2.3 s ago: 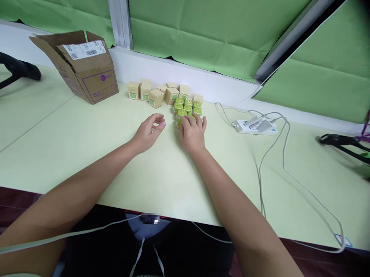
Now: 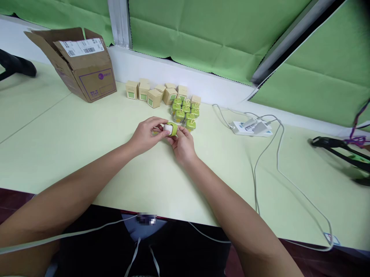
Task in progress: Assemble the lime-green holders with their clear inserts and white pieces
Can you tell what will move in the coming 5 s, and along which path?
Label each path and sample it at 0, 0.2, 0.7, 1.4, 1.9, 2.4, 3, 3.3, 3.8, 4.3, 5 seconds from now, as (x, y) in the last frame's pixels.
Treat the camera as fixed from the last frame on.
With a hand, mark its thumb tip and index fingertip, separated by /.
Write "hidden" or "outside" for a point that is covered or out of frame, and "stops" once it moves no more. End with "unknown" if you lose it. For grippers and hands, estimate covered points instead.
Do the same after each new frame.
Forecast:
small white piece: (168, 129) (167, 129) (165, 130) (164, 129) (164, 132) (162, 134) (161, 135) (161, 135) (162, 129) (153, 124) (155, 133)
left hand: (169, 133)/(169, 124) (170, 134)/(170, 124) (164, 134)/(171, 125) (169, 135)/(169, 126) (163, 135)/(169, 131) (164, 136)/(167, 135) (163, 136)/(166, 136) (163, 136)/(166, 134) (164, 134)/(166, 128) (160, 126)/(161, 126) (163, 134)/(165, 134)
right hand: (174, 126)/(176, 128) (174, 126)/(178, 127) (171, 123)/(176, 127) (169, 126)/(176, 126) (165, 130)/(168, 128) (164, 131)/(164, 127) (163, 131)/(161, 129) (164, 129)/(163, 128) (168, 125)/(169, 128) (170, 123)/(168, 128) (166, 126)/(163, 129)

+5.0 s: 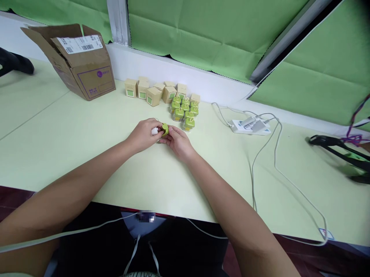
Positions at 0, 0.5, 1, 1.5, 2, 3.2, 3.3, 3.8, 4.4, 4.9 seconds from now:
lime-green holder cap: (165, 129) (167, 132) (166, 131) (165, 130) (166, 130) (170, 134) stops
left hand: (162, 132)/(164, 132) (163, 134)/(165, 133) (164, 133)/(166, 133) (163, 131)/(163, 133) (161, 134)/(159, 135) (156, 135)/(155, 136) (156, 135)/(155, 136) (159, 136)/(160, 137) (164, 130)/(163, 131) (162, 131)/(166, 129)
right hand: (165, 125)/(162, 127) (167, 128)/(164, 128) (165, 128)/(163, 127) (164, 130)/(161, 126) (161, 130)/(162, 126) (166, 136)/(165, 133) (167, 135)/(163, 133) (163, 137)/(160, 137) (168, 130)/(164, 131) (170, 130)/(166, 130)

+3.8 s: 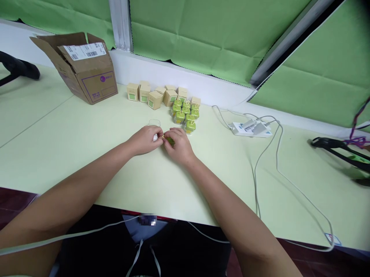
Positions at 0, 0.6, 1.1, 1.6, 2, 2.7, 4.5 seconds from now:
small white piece: (156, 137) (154, 133) (156, 134) (155, 134) (155, 135) (153, 133) (205, 205)
left hand: (161, 139)/(161, 140) (165, 133)/(165, 134) (164, 134)/(167, 132) (163, 135)/(166, 134) (162, 135)/(165, 135) (163, 132)/(165, 133) (217, 202)/(216, 199)
right hand: (165, 139)/(162, 140) (169, 133)/(165, 134) (171, 133)/(167, 133) (169, 137)/(167, 133) (167, 136)/(164, 133) (169, 133)/(167, 133) (173, 131)/(170, 127)

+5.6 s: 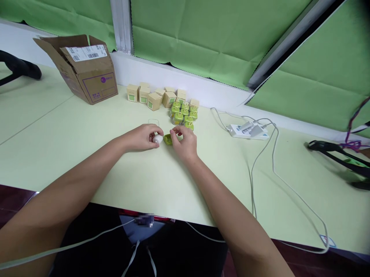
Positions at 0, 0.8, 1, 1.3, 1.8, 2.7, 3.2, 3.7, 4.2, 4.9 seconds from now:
small white piece: (158, 138) (150, 137) (150, 138) (150, 138) (150, 138) (150, 138) (150, 138) (150, 138) hidden hidden
left hand: (158, 146)/(163, 138) (151, 139)/(153, 134) (151, 125)/(149, 124) (111, 91)/(121, 101) (123, 109)/(122, 110) (142, 109)/(127, 115) (152, 120)/(139, 127) (156, 125)/(144, 131) (160, 130)/(147, 135) (169, 142)/(156, 150)
right hand: (172, 131)/(172, 134) (163, 137)/(164, 139) (175, 129)/(173, 131) (201, 126)/(194, 122) (204, 131)/(207, 130) (177, 129)/(180, 132) (159, 143)/(158, 143) (159, 141)/(160, 141) (167, 133)/(171, 135) (175, 126)/(177, 132)

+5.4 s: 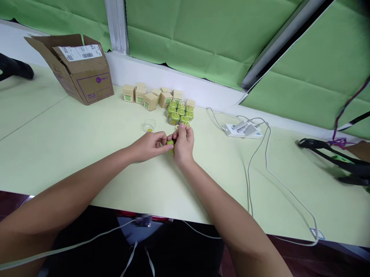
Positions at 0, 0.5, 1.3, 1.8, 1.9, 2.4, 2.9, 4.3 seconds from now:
lime-green holder cap: (170, 144) (158, 132) (162, 132) (165, 130) (165, 130) (164, 131) (164, 131) (167, 132)
left hand: (172, 147)/(161, 147) (161, 125)/(156, 127) (166, 127)/(160, 130) (165, 129)/(165, 130) (165, 130)/(164, 131) (161, 133)/(161, 132) (158, 135)/(159, 134) (161, 133)/(162, 131)
right hand: (182, 121)/(180, 129) (176, 122)/(177, 126) (163, 135)/(159, 138) (168, 132)/(164, 134) (168, 132)/(163, 133) (165, 132)/(161, 135) (163, 129)/(167, 128) (164, 130)/(166, 130)

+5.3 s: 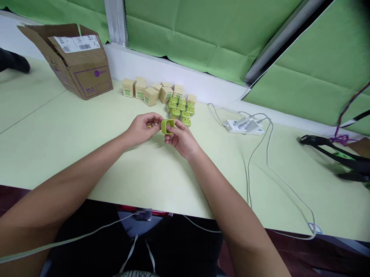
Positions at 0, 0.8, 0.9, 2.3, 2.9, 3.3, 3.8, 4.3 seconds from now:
lime-green holder cap: (168, 127) (146, 104) (146, 104) (155, 119) (157, 121) (158, 124) stops
small white piece: hidden (145, 135) (145, 135) (171, 122) (167, 124) stops
left hand: (166, 127)/(163, 124) (148, 106)/(143, 111) (147, 107)/(143, 111) (152, 121)/(152, 122) (153, 123)/(153, 124) (154, 123)/(153, 125) (158, 133)/(163, 117) (157, 131)/(163, 121)
right hand: (164, 126)/(167, 125) (151, 142)/(148, 128) (149, 142)/(146, 129) (169, 121)/(171, 118) (165, 123)/(165, 119) (163, 125)/(162, 120) stops

